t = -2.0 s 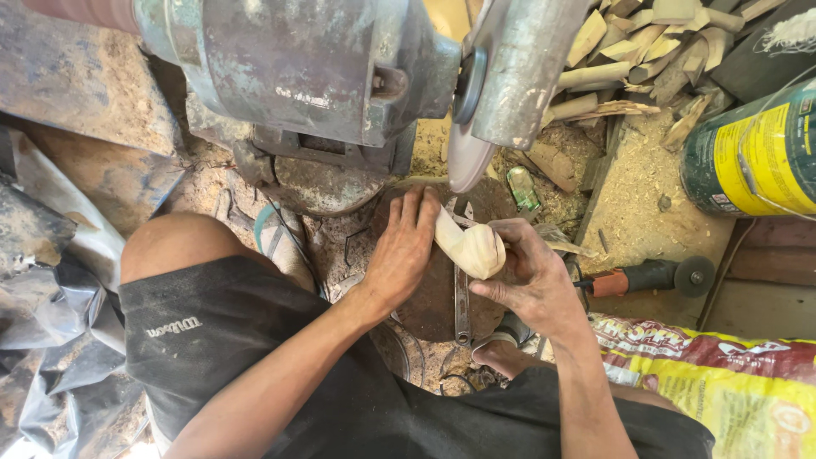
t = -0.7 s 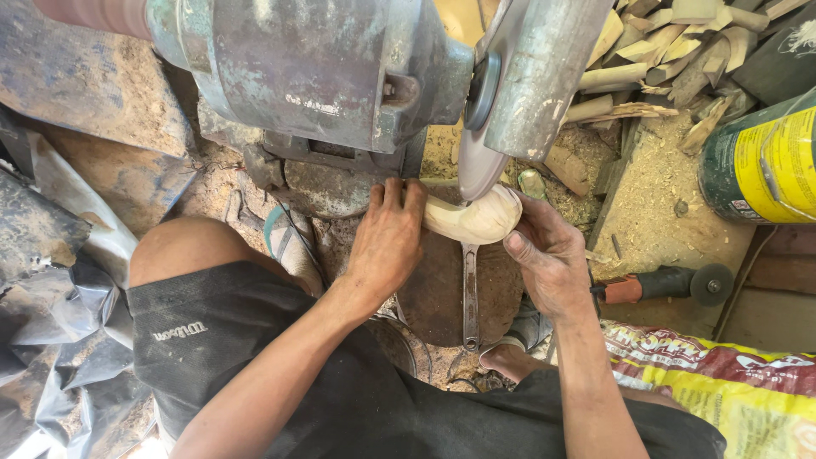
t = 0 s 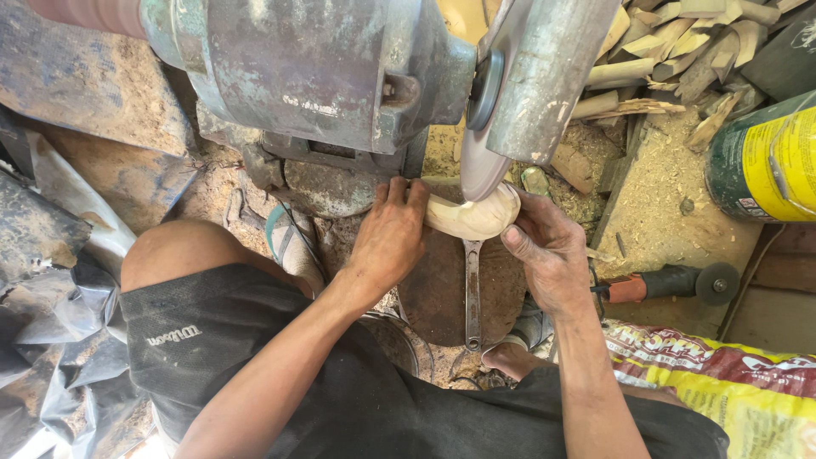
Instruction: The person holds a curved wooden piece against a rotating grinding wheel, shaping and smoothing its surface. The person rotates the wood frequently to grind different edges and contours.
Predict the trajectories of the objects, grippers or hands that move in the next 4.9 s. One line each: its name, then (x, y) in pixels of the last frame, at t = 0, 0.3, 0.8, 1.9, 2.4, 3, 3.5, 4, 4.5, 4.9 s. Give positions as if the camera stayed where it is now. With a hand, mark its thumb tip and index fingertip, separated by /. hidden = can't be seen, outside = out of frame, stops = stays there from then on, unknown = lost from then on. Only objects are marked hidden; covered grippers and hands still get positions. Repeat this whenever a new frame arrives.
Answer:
curved wooden handle piece: (469, 218) (472, 217) (478, 214) (487, 215) (498, 216) (510, 229) (505, 221) (501, 224) (497, 227) (496, 214)
left hand: (416, 226)/(418, 183) (434, 229)/(429, 184) (452, 230)/(445, 190) (493, 249)/(482, 209) (519, 268)/(512, 255) (530, 269)/(532, 281) (521, 286)/(506, 257) (526, 290)/(522, 288) (520, 278)/(512, 278) (520, 251)/(509, 254)
right hand: (505, 233)/(505, 193) (504, 230)/(508, 189) (503, 226)/(507, 185) (513, 219)/(509, 181) (517, 213)/(515, 175) (522, 194)/(521, 172) (524, 237)/(525, 174) (510, 219)/(510, 164) (508, 184)/(517, 145) (523, 165)/(521, 146)

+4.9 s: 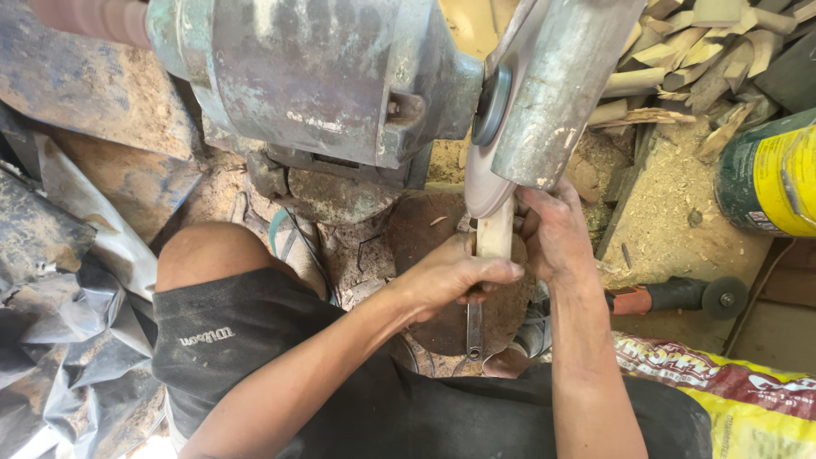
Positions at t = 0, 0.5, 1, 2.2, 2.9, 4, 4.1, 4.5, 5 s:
curved wooden handle piece: (495, 232) (524, 241) (523, 276) (426, 277) (429, 280) (454, 267) (456, 266) (468, 276) (466, 282)
left hand: (518, 270)/(508, 272) (494, 301)/(468, 270) (506, 318)/(507, 295) (418, 254)/(428, 231) (420, 257)/(435, 238) (435, 268)/(420, 220) (439, 272)/(430, 223) (446, 276)/(447, 236) (450, 265)/(456, 240)
right hand: (522, 184)/(520, 164) (564, 242)/(540, 204) (548, 280)/(543, 233) (483, 328)/(463, 298) (475, 319)/(457, 300) (509, 307)/(502, 266) (519, 303)/(513, 262) (527, 312)/(516, 263) (530, 293)/(493, 284)

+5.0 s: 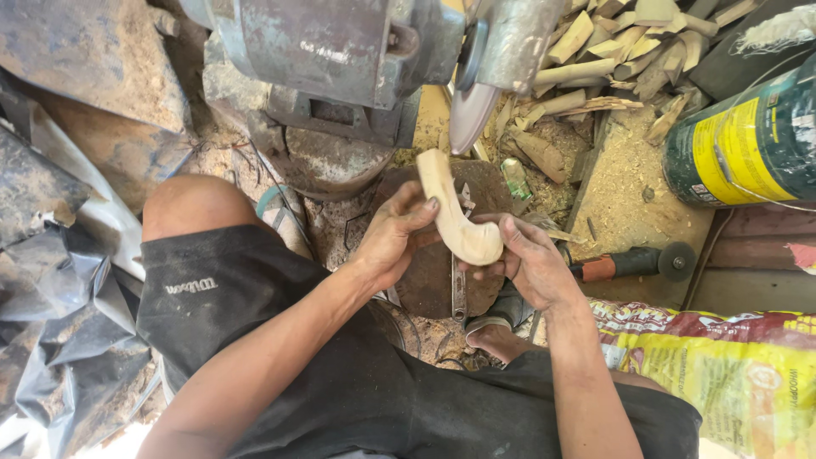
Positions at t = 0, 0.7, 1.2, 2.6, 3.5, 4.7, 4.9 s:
curved wooden handle piece: (450, 219) (498, 218) (503, 220) (504, 152) (516, 161) (504, 152) (504, 149)
left hand: (436, 201)/(441, 185) (456, 235)/(459, 226) (475, 260)/(475, 242) (567, 166)/(574, 171) (565, 191)/(565, 191) (563, 168)/(574, 166) (567, 161)/(577, 156)
right hand: (507, 221)/(474, 224) (540, 220)/(540, 194) (534, 216)/(532, 188) (504, 133)/(498, 130) (505, 135)/(495, 133) (498, 134)/(497, 128) (500, 131)/(495, 125)

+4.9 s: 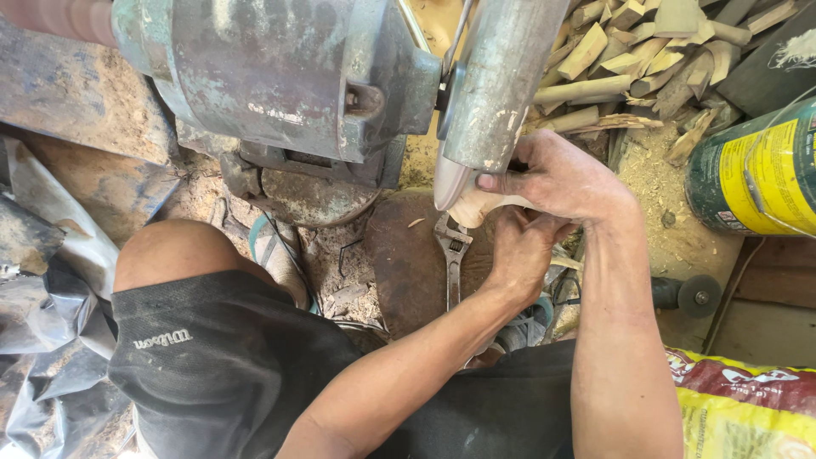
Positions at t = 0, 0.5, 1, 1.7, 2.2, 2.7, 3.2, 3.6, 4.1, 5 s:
curved wooden handle piece: (490, 200) (503, 212) (492, 242) (491, 243) (492, 205) (480, 198) (483, 200) (498, 214) (498, 233) (429, 283)
left hand: (561, 211)/(573, 204) (563, 241)/(566, 240) (508, 305)/(506, 286) (509, 305)/(504, 278) (558, 212)/(552, 202) (559, 189)/(557, 194) (561, 219)/(565, 216) (555, 256)/(554, 250) (513, 293)/(515, 272) (397, 261)/(391, 243)
right hand: (481, 188)/(478, 175) (489, 191)/(481, 174) (492, 214)/(482, 192) (497, 252)/(487, 218) (504, 206)/(509, 166) (496, 185)/(490, 163) (491, 190)/(495, 177) (488, 197)/(483, 178) (491, 213)/(488, 188) (506, 272)/(470, 278)

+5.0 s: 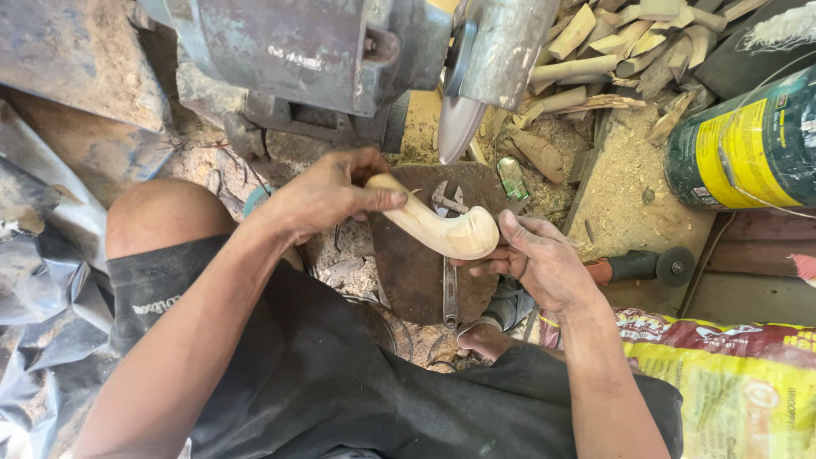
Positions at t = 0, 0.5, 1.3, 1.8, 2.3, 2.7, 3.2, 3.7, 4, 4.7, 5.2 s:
curved wooden handle piece: (433, 228) (415, 232) (442, 242) (492, 163) (486, 150) (478, 156) (473, 165) (477, 155) (475, 160) (475, 178) (462, 190)
left hand: (404, 202)/(397, 191) (393, 179)/(391, 158) (428, 205)/(432, 201) (486, 218)/(488, 227) (482, 179)/(487, 187) (483, 176)/(487, 184) (482, 190)/(490, 196) (484, 172)/(488, 179) (484, 179)/(488, 186) (490, 221)/(491, 233) (487, 233)/(491, 244)
right hand: (508, 214)/(472, 227) (475, 236)/(439, 245) (446, 261)/(431, 243) (504, 176)/(483, 166) (500, 134)/(481, 129) (494, 133)/(474, 127) (486, 145)/(467, 138) (493, 131)/(476, 126) (489, 134)/(470, 131) (492, 186)/(468, 170) (479, 175)/(465, 165)

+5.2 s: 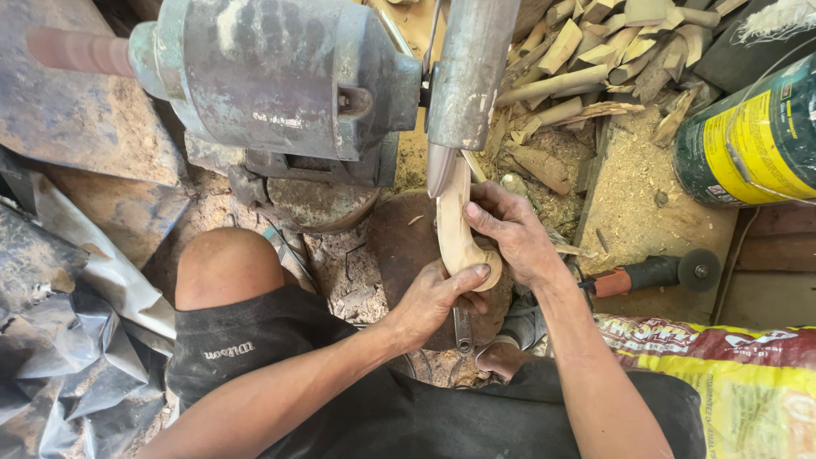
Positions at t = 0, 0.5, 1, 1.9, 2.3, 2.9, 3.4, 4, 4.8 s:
curved wooden handle piece: (454, 224) (453, 214) (460, 198) (471, 185) (512, 222) (508, 244) (493, 235) (494, 162) (489, 150)
left hand: (481, 267)/(490, 273) (472, 245)/(483, 257) (478, 222)/(482, 231) (486, 230)/(481, 220) (489, 279)/(472, 245) (463, 283)/(471, 257) (467, 265)/(495, 254) (479, 211)/(486, 221) (476, 203)/(486, 214)
right hand: (467, 209)/(456, 198) (463, 185)/(454, 175) (467, 164)/(459, 144) (501, 152)/(486, 143) (556, 201)/(541, 176) (546, 216)/(534, 183) (520, 226)/(506, 190) (499, 169)/(506, 152) (483, 161)/(498, 135)

